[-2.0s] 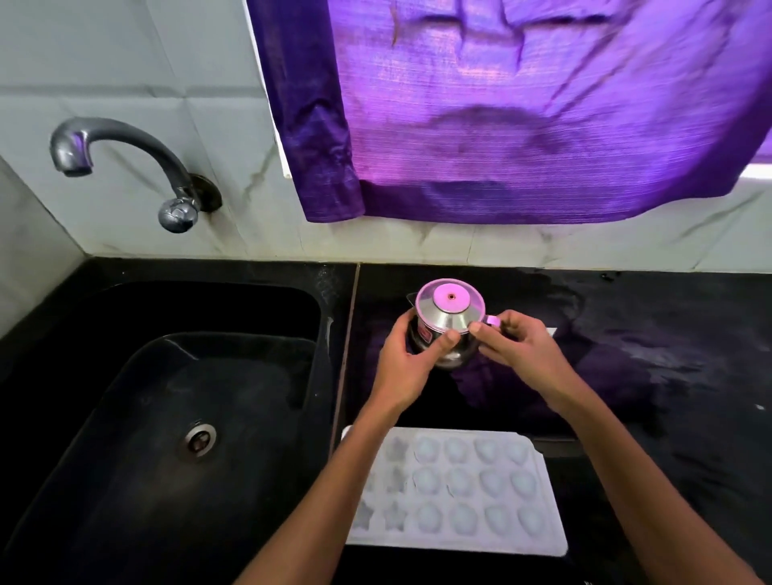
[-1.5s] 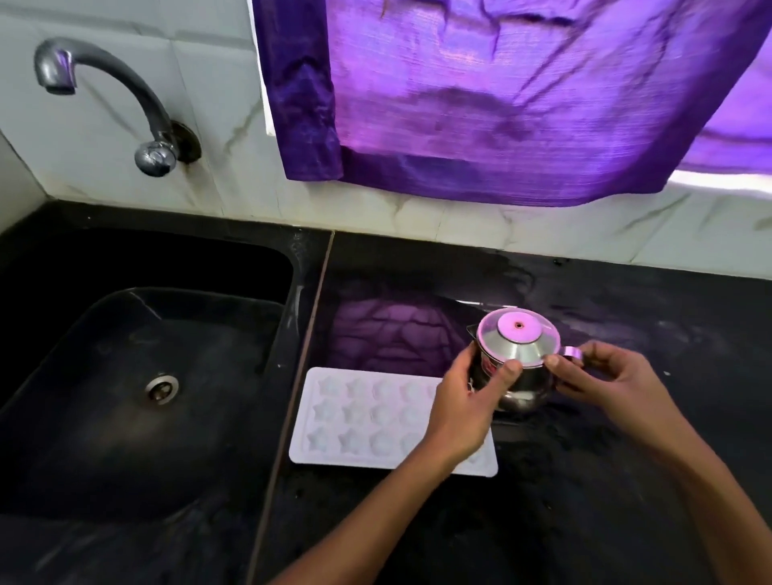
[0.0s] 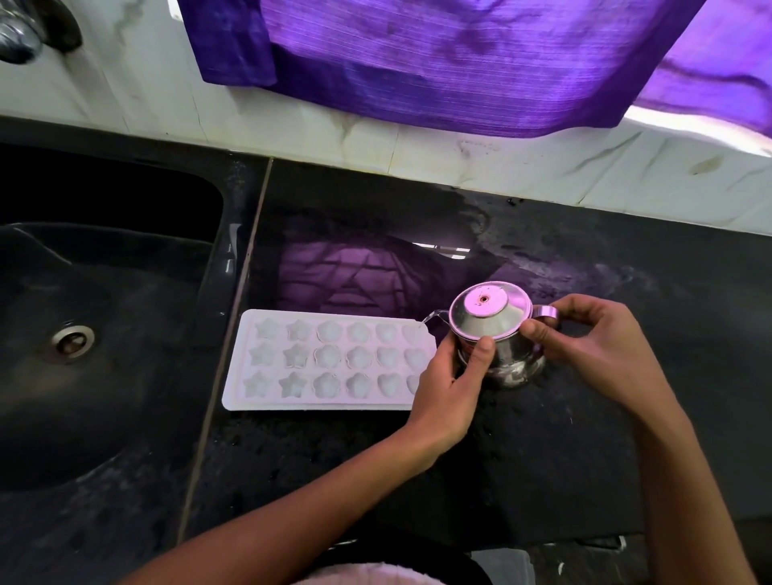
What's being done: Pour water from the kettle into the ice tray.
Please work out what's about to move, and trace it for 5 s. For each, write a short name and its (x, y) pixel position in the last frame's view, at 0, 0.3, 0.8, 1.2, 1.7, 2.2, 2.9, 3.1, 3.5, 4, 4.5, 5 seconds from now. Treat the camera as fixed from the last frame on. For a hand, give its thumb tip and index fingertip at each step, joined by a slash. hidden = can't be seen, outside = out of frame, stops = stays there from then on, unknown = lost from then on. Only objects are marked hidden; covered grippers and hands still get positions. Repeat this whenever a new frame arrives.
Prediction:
small steel kettle with lid: (497, 332) (492, 323) (491, 365) (491, 373) (496, 376) (502, 371) (503, 400) (505, 411) (506, 409) (510, 408) (509, 379) (469, 332)
left hand: (491, 337)/(488, 327) (495, 331)/(477, 306) (477, 376)/(479, 355) (475, 382)/(482, 371) (478, 384)/(489, 374) (481, 385)/(490, 370) (491, 413)/(482, 376) (491, 421)/(481, 387) (492, 419)/(484, 383) (495, 419)/(494, 378) (489, 390)/(494, 346) (447, 345)/(462, 333)
right hand: (521, 327)/(532, 326) (530, 329)/(534, 331) (522, 372)/(526, 366) (517, 374)/(522, 373) (524, 378)/(531, 368) (536, 377)/(540, 360) (536, 408)/(543, 397) (534, 414)/(541, 401) (534, 412)/(544, 399) (545, 417)/(549, 401) (551, 399)/(553, 389) (502, 332)/(504, 317)

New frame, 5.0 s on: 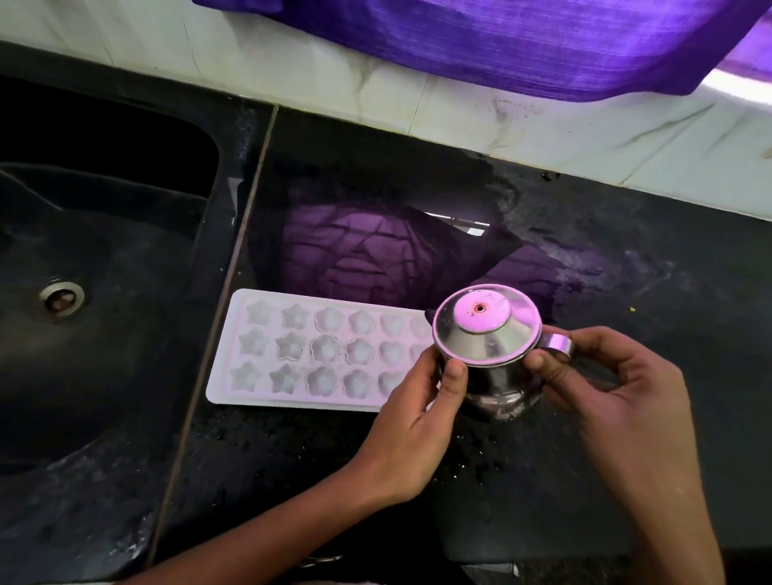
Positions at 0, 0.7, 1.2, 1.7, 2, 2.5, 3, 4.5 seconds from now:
small steel kettle with lid: (490, 349) (487, 338) (488, 336) (483, 367) (478, 387) (487, 398) (495, 387) (492, 428)
left hand: (461, 361)/(479, 341) (454, 344)/(479, 331) (459, 343)/(478, 325) (456, 370)/(466, 345) (449, 387)/(466, 367) (455, 401)/(474, 388) (463, 392)/(472, 362) (464, 438)/(474, 394)
right hand: (532, 359)/(535, 339) (523, 341)/(528, 321) (530, 349)/(535, 333) (522, 382)/(526, 363) (512, 395)/(515, 371) (517, 407)/(525, 379) (534, 409)/(538, 391) (529, 443)/(533, 418)

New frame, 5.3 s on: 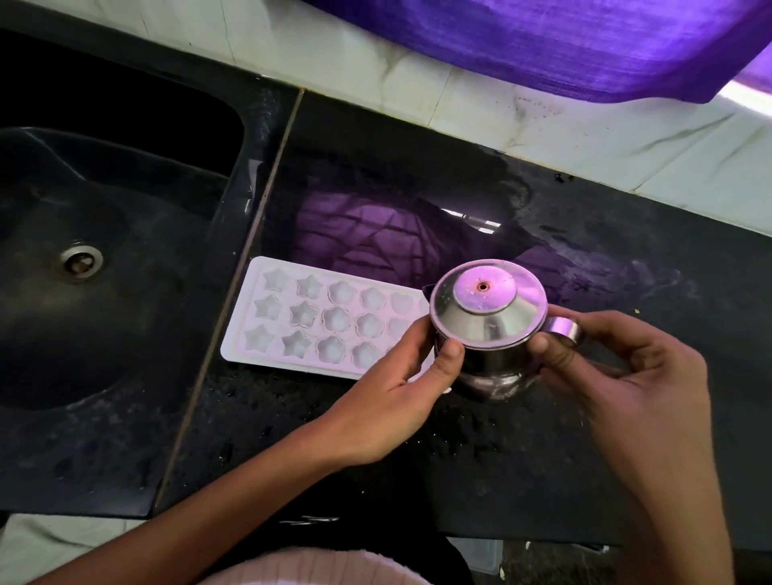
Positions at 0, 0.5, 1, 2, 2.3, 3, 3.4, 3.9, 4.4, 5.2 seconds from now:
small steel kettle with lid: (490, 327) (454, 299) (454, 299) (457, 303) (457, 330) (462, 336) (461, 325) (454, 331) (456, 360) (463, 357)
left hand: (464, 337)/(475, 309) (430, 307)/(447, 291) (433, 310)/(448, 291) (431, 318)/(442, 290) (436, 344)/(442, 310) (442, 351)/(452, 321) (441, 339)/(439, 298) (445, 353)/(430, 293) unknown
right hand: (534, 343)/(541, 316) (483, 294)/(484, 274) (488, 297)/(489, 272) (493, 309)/(495, 281) (485, 331)/(489, 310) (490, 335)/(493, 308) (498, 330)/(497, 301) (504, 334)/(503, 317) (499, 346)/(498, 330) (512, 345)/(511, 329)

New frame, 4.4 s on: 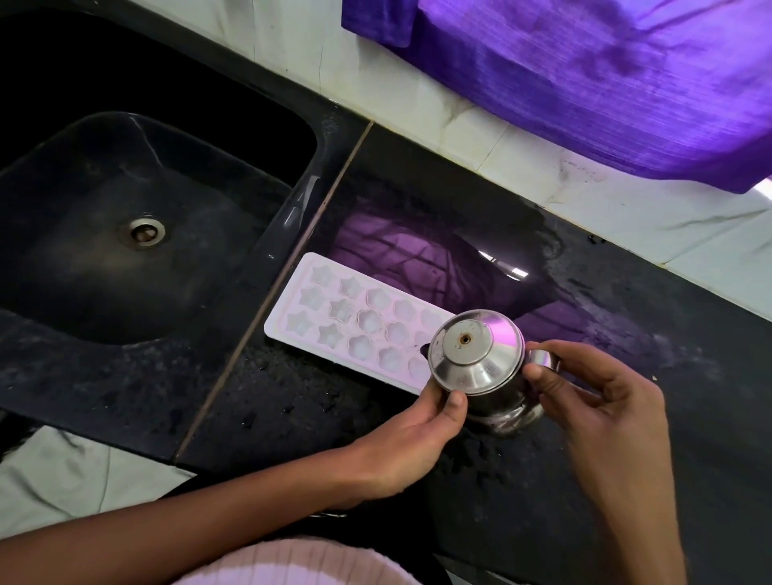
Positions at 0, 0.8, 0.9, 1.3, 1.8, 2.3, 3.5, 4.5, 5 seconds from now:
small steel kettle with lid: (484, 369) (492, 367) (496, 360) (487, 323) (459, 300) (459, 294) (454, 312) (460, 303) (447, 322)
right hand: (525, 364)/(528, 347) (538, 364)/(541, 346) (544, 361)/(545, 346) (545, 316)/(548, 302) (500, 284)/(497, 269) (498, 274)/(496, 257) (493, 291)/(489, 279) (514, 289)/(512, 276) (499, 298)/(481, 283)

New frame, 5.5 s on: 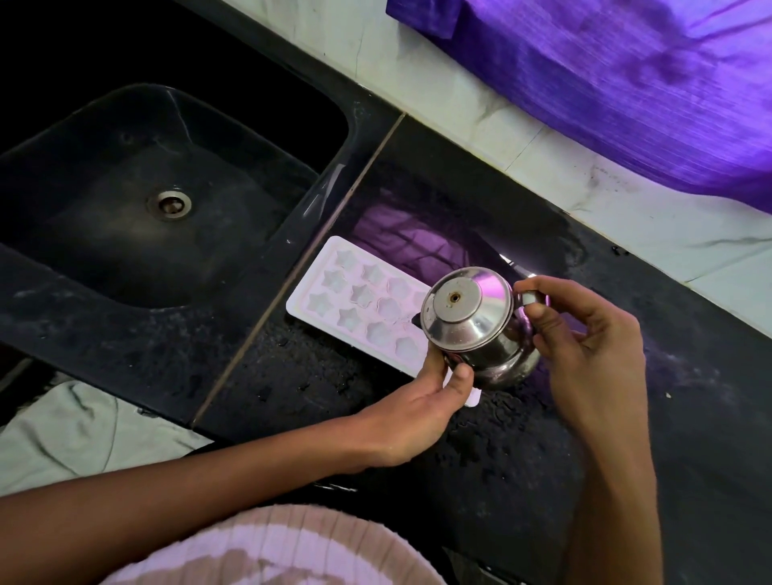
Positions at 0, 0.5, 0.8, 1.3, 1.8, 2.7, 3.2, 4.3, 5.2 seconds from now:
small steel kettle with lid: (476, 327) (483, 322) (483, 305) (461, 275) (451, 273) (454, 271) (448, 273) (449, 286) (432, 303)
left hand: (474, 356)/(455, 309) (484, 360)/(454, 304) (489, 352)/(442, 281) (450, 293)/(433, 252) (449, 316)/(426, 260) (451, 329)/(427, 256) (451, 343)/(420, 259) (456, 357)/(421, 277) (459, 391)/(402, 298)
right hand: (530, 299)/(518, 282) (542, 303)/(533, 283) (547, 290)/(539, 273) (510, 253)/(507, 238) (492, 246)/(490, 226) (500, 246)/(495, 224) (500, 255)/(492, 233) (492, 257)/(486, 235) (475, 272)/(460, 260)

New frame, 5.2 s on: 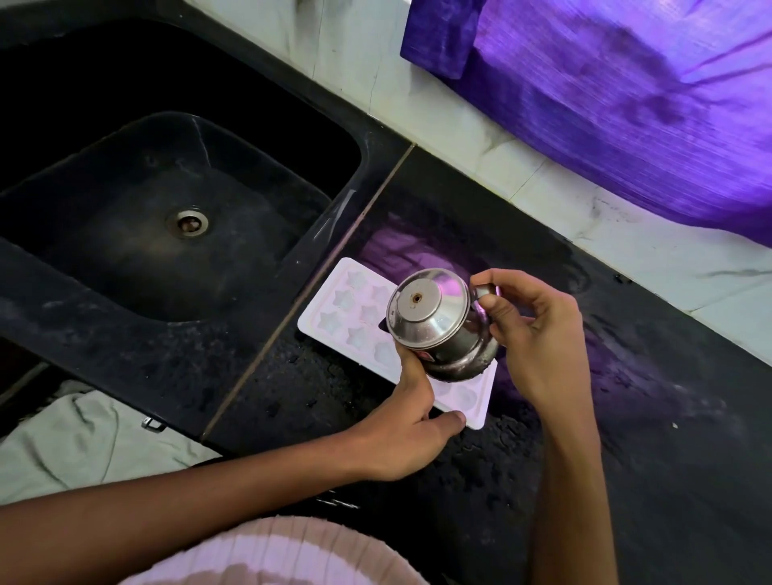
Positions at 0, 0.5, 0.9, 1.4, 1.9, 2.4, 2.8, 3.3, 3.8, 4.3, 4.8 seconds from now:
small steel kettle with lid: (440, 323) (439, 326) (444, 322) (452, 308) (445, 284) (431, 272) (433, 269) (433, 266) (427, 263) (418, 274) (419, 272)
left hand: (466, 411)/(411, 318) (464, 412)/(411, 322) (467, 409)/(409, 315) (472, 394)/(405, 292) (464, 363)/(405, 266) (443, 345)/(407, 269) (442, 340)/(408, 268) (442, 340)/(410, 265) (451, 348)/(400, 261) (447, 357)/(401, 271) unknown
right hand: (482, 294)/(468, 282) (481, 292)/(467, 282) (487, 289)/(472, 275) (507, 278)/(494, 264) (492, 254)/(493, 236) (459, 236)/(463, 214) (455, 231)/(462, 210) (457, 228)/(464, 203) (464, 236)/(457, 211) (446, 239)/(434, 220) (449, 237)/(438, 219)

